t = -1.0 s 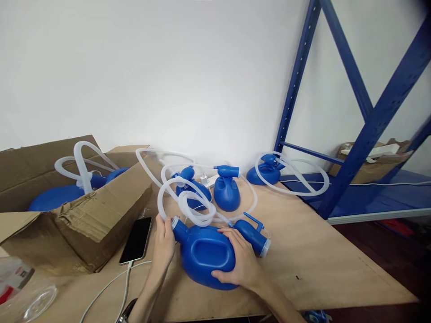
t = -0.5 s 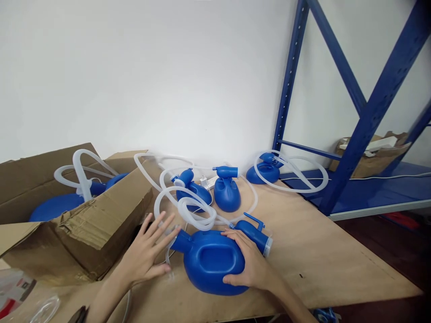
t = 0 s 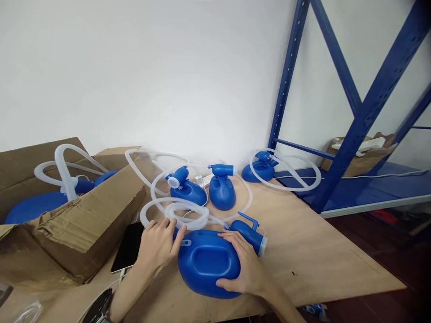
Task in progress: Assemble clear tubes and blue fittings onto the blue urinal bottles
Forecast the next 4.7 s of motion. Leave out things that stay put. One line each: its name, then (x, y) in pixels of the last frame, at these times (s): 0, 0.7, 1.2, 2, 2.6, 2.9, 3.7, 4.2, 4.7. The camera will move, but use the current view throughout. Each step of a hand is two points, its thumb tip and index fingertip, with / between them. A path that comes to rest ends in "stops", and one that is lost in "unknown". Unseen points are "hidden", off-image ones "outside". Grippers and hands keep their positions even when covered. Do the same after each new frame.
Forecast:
blue urinal bottle: (208, 262) (213, 265) (220, 271) (219, 272) (220, 271) (221, 270) (220, 271) (221, 271) (220, 264)
blue funnel fitting with handle: (249, 236) (249, 236) (249, 236) (249, 236) (249, 236) (249, 236) (249, 236) (249, 236) (245, 224)
left hand: (183, 225)/(176, 228) (186, 236)/(191, 229) (188, 239)/(196, 226) (189, 239)/(194, 230) (191, 236)/(189, 242) (191, 234)/(188, 241) (192, 234)/(189, 239) (190, 235)/(191, 233) (173, 253)/(180, 234)
right hand: (215, 284)/(217, 238) (218, 290)/(223, 239) (196, 241)/(205, 237) (196, 238)/(209, 251) (197, 238)/(209, 248) (197, 237)/(207, 247) (197, 240)/(202, 236) (197, 239)/(205, 241) (243, 229)/(242, 212)

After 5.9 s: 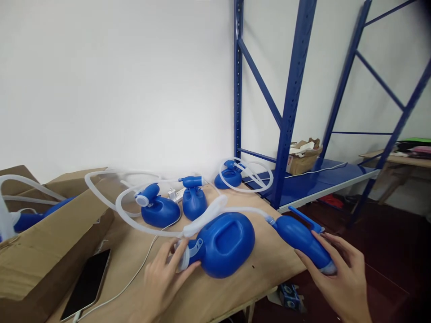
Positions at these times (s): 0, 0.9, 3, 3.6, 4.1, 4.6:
blue urinal bottle: (223, 244) (259, 215) (241, 204) stops
blue funnel fitting with handle: (303, 241) (270, 230) (263, 220) stops
coiled clear tube: (209, 214) (225, 210) (212, 202) stops
blue urinal bottle: (195, 204) (195, 204) (195, 204) (189, 221) (190, 226) (193, 250)
blue funnel fitting with handle: (192, 181) (192, 181) (192, 181) (192, 181) (186, 195) (175, 215)
long clear tube: (128, 220) (128, 220) outside outside (137, 321) (149, 296)
left hand: (193, 259)/(188, 238) (254, 248)/(257, 222) (54, 298)/(64, 280) unknown
right hand: (302, 245)/(314, 229) (261, 244)/(262, 235) (184, 238)/(180, 224) (185, 213)/(197, 194) (186, 225)/(181, 221) (187, 244)/(192, 250)

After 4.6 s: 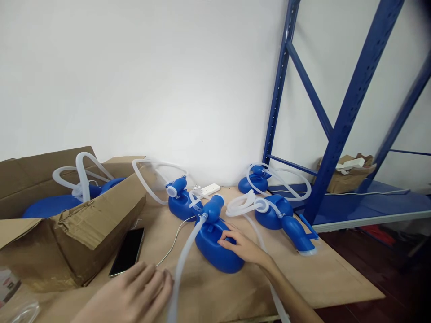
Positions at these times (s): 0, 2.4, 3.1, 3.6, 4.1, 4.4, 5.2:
blue urinal bottle: (220, 247) (211, 251) (218, 262) stops
blue funnel fitting with handle: (213, 209) (225, 199) (236, 233) (227, 237) (224, 228) (222, 233) (225, 249)
long clear tube: (178, 278) (161, 284) (268, 265) (179, 291) (182, 302) (190, 297) (167, 314)
white plastic ring: hidden hidden (248, 215) (239, 211) (229, 207) (223, 204) (230, 215)
translucent round lid: hidden hidden hidden hidden hidden (224, 202) (232, 212)
left hand: (160, 290)/(167, 280) (215, 208)/(212, 195) (207, 245)/(202, 233) (201, 250)/(194, 261) (200, 255)/(195, 261) (195, 259)/(195, 269) (195, 255)/(189, 281)
right hand: (218, 240)/(221, 246) (212, 235)/(224, 207) (227, 224)/(230, 205) unknown

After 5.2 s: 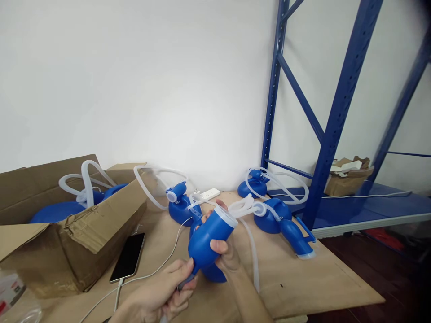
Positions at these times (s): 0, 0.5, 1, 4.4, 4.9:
blue funnel fitting with handle: (210, 240) (254, 213) (229, 261) hidden hidden
long clear tube: (166, 316) (144, 310) outside stops
white plastic ring: (226, 217) (273, 200) (239, 232) hidden (186, 285)
translucent round lid: (227, 214) (275, 198) (240, 230) (232, 238) (232, 238)
left hand: (192, 255)/(187, 283) (189, 240)/(174, 262) (170, 181)/(168, 180) unknown
right hand: (212, 240)/(214, 205) (251, 205)/(260, 195) (233, 239)/(233, 226) (187, 301)/(174, 286) (214, 272)/(205, 265)

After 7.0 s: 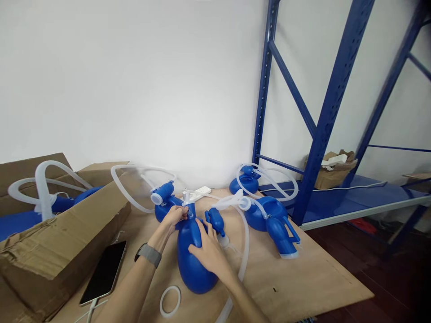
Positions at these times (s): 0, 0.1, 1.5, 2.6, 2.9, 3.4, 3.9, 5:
blue urinal bottle: (197, 255) (197, 255) (207, 268) (200, 276) (198, 276) (199, 278) (196, 278) (192, 278)
white plastic collar ring: hidden hidden (167, 226) (162, 243) (160, 250) (157, 261) (155, 262) hidden
left hand: (189, 202)/(188, 203) (189, 204)/(188, 205) (158, 217)/(153, 217) unknown
right hand: (192, 247)/(197, 219) (192, 246)/(196, 219) (209, 263)/(195, 234) (198, 268)/(190, 244) (195, 267)/(189, 243) (155, 271)/(157, 245) (157, 265)/(158, 242) (157, 261)/(154, 242)

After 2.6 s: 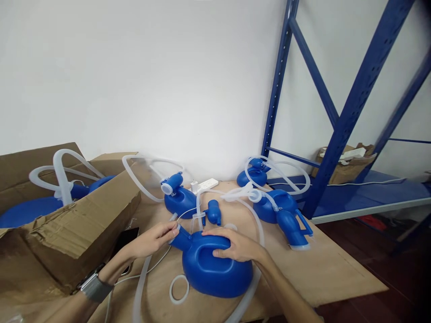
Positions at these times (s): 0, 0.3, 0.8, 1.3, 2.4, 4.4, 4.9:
blue funnel fitting with handle: (213, 212) (213, 212) (213, 212) (213, 212) (213, 212) (226, 210) (228, 295)
white plastic collar ring: (174, 231) (173, 238) (171, 247) (170, 248) hidden hidden (196, 292)
right hand: (211, 256)/(202, 233) (208, 254)/(201, 232) (170, 257)/(170, 232) (172, 251)/(171, 230) (172, 247)/(167, 230) (227, 226)/(225, 196) outside/(228, 264)

